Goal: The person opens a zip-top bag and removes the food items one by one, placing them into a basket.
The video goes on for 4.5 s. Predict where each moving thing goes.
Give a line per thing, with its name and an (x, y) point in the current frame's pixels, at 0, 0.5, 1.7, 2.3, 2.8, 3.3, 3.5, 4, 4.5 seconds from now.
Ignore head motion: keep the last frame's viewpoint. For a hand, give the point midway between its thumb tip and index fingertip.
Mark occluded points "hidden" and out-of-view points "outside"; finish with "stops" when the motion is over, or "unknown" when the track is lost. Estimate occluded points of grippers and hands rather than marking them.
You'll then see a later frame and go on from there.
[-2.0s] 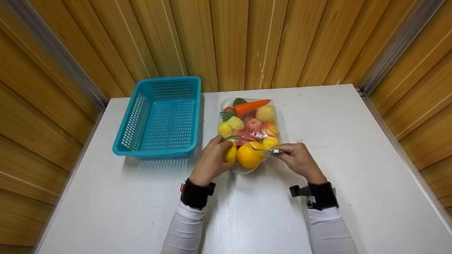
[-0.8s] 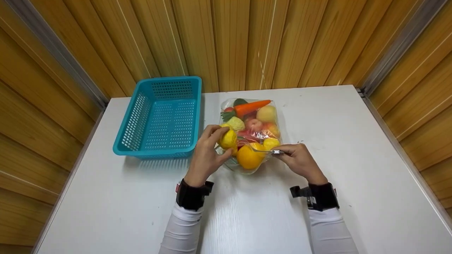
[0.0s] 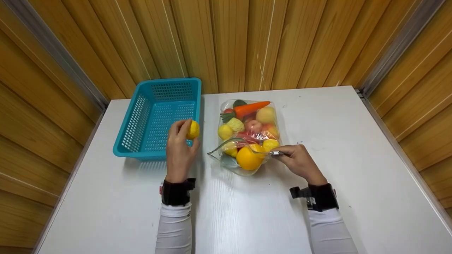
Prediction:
small yellow lemon: (191, 130) (181, 134) (177, 140) (177, 145) stops
left hand: (198, 131) (186, 135) (190, 142) (218, 140) (250, 157) (258, 159) stops

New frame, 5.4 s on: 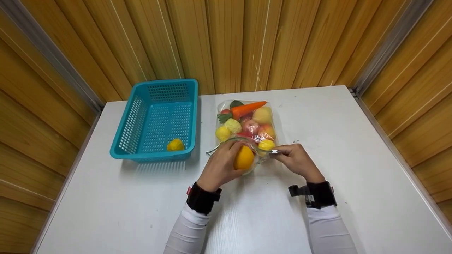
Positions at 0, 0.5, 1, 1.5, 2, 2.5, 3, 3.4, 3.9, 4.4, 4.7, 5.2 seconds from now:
large orange: (242, 157) (236, 151) (203, 132) (179, 132) (179, 136) (179, 137) (173, 141) stops
left hand: (251, 160) (241, 153) (208, 134) (183, 132) (184, 135) (184, 135) (183, 143) (191, 139) (242, 156) (244, 163) (243, 157) (236, 154)

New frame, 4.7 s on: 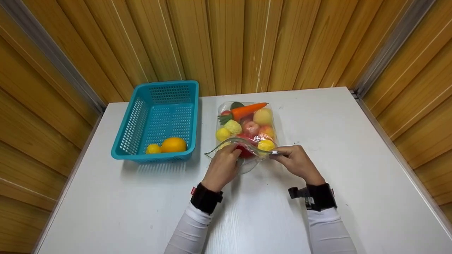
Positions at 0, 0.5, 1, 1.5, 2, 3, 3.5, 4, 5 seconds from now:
yellow lemon: (225, 147) (228, 151) (231, 155) (232, 159) (233, 160) (230, 156) (206, 136) (184, 136) (184, 142)
left hand: (243, 159) (236, 156) (232, 155) (234, 157) (239, 160) (234, 158) (211, 139) (189, 138) (187, 142)

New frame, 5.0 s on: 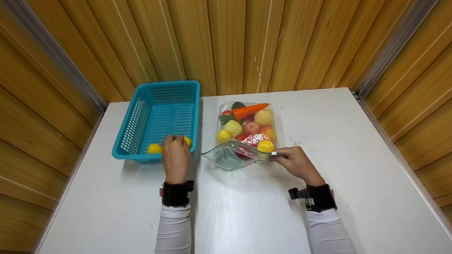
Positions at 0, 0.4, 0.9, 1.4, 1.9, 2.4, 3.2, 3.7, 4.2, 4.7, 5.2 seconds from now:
yellow lemon: (265, 147) (265, 147) (265, 147) (265, 147) (265, 147) (265, 147) (265, 147) (269, 148) (264, 152) (254, 155) (240, 155)
left hand: (187, 142) (183, 146) (214, 143) (243, 163) (252, 166) (256, 158) (271, 151) (272, 151) (271, 149) (259, 156) (248, 156)

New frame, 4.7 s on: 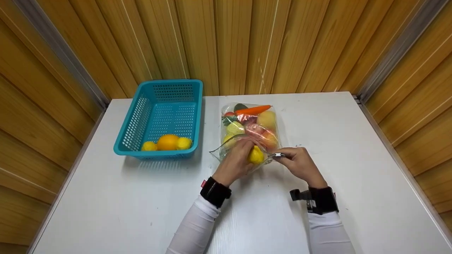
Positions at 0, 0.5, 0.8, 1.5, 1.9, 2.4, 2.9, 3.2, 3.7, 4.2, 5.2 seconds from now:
yellow lemon: (256, 155) (241, 155) (239, 155) (233, 154) (223, 144) (194, 133) (186, 132) stops
left hand: (260, 157) (249, 157) (244, 158) (238, 158) (226, 147) (198, 135) (187, 133) (185, 131) (191, 135) (216, 138) (238, 161)

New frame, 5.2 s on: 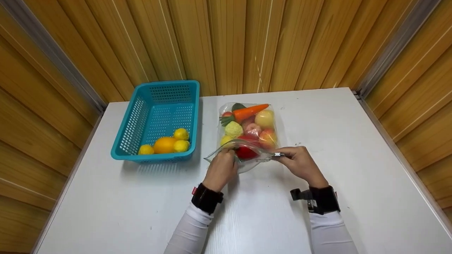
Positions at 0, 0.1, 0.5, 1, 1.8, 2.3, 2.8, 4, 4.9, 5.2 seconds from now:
yellow lemon: (227, 143) (227, 143) hidden hidden (229, 144) (229, 146) (231, 154) (234, 157) (219, 145) (213, 141)
left hand: (237, 162) (236, 157) (236, 147) (235, 146) (232, 150) (232, 150) (236, 157) (242, 160) (224, 146) (217, 141)

